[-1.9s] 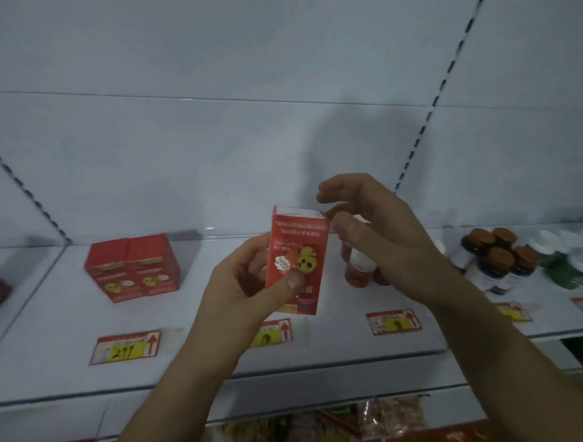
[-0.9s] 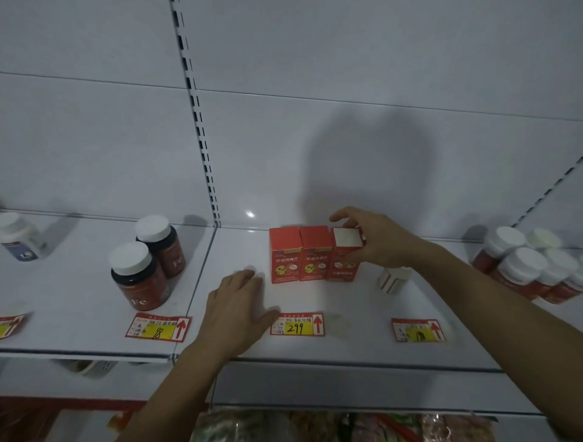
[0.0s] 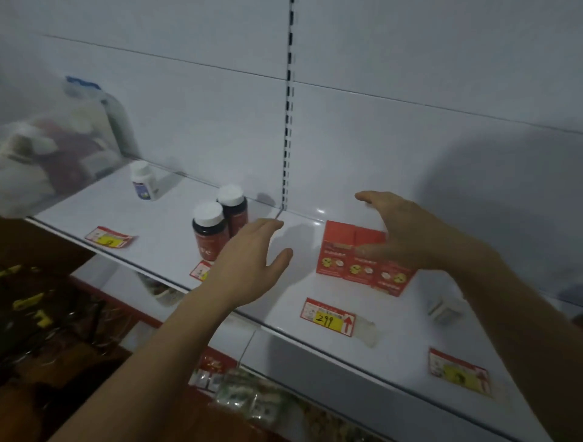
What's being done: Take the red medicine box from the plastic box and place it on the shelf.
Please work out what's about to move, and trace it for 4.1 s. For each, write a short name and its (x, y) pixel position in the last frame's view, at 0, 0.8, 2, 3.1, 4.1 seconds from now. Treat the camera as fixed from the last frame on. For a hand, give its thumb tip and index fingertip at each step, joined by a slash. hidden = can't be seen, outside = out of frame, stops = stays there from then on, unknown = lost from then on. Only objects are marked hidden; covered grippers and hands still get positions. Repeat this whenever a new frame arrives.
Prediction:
red medicine box with cartoon chick: (394, 273) (445, 235) (394, 263) hidden hidden
left hand: (291, 247)/(282, 219) (422, 255)/(411, 213) (366, 279)/(374, 224) outside outside
right hand: (353, 254)/(356, 194) (455, 245)/(462, 205) (388, 279)/(390, 240) (2, 119)/(5, 87) outside

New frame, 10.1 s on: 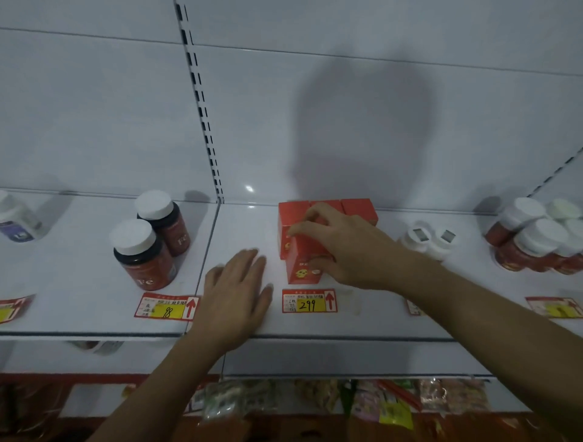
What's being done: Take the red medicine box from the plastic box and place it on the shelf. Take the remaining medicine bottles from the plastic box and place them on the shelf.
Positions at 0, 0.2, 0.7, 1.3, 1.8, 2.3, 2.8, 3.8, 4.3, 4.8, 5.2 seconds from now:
white bottle with orange and green label: hidden hidden hidden hidden outside outside outside outside outside outside (109, 262)
dark Fe bottle with red label and white cap: hidden hidden hidden hidden hidden outside outside (33, 166) (181, 190) (197, 224) (199, 224)
left hand: (272, 284)/(264, 257) (276, 289)/(263, 254) (223, 258)/(216, 217) outside outside outside outside outside outside/(2, 210) outside/(16, 218) (94, 207)/(151, 224)
right hand: (305, 260)/(287, 225) (305, 260)/(288, 223) (252, 215)/(246, 185) outside outside outside outside (44, 147)/(48, 136) (167, 166)/(173, 149) (179, 212)/(187, 190) (121, 210)/(131, 186)

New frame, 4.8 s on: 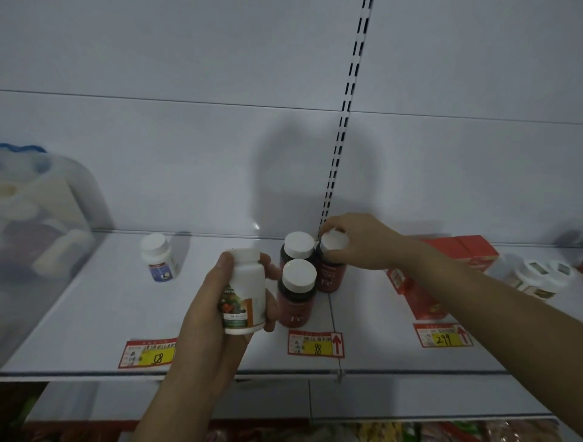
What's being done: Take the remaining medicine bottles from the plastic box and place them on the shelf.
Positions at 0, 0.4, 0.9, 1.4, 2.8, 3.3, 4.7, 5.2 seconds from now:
white bottle with orange and green label: (242, 292) (356, 304) outside (551, 305) hidden hidden hidden hidden
left hand: (231, 255)/(276, 262) (353, 252)/(375, 265) outside (539, 351)/(497, 297) (228, 261)/(166, 196) outside outside outside
right hand: (324, 251)/(321, 230) (396, 255)/(385, 234) outside (571, 302)/(549, 280) (301, 248)/(285, 203) outside outside outside

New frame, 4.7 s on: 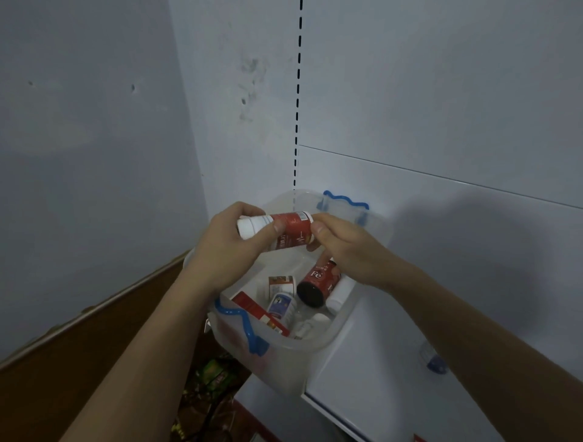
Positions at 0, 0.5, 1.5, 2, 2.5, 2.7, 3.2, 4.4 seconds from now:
white bottle with red label: (276, 230) (240, 217) hidden hidden hidden hidden hidden hidden
small white bottle with QR-code cap: (281, 285) (318, 284) (441, 279) outside hidden hidden hidden hidden
left hand: (277, 222)/(265, 216) (245, 211)/(225, 202) unknown
right hand: (315, 220)/(302, 227) (265, 298)/(272, 286) (473, 295)/(460, 270) outside unknown

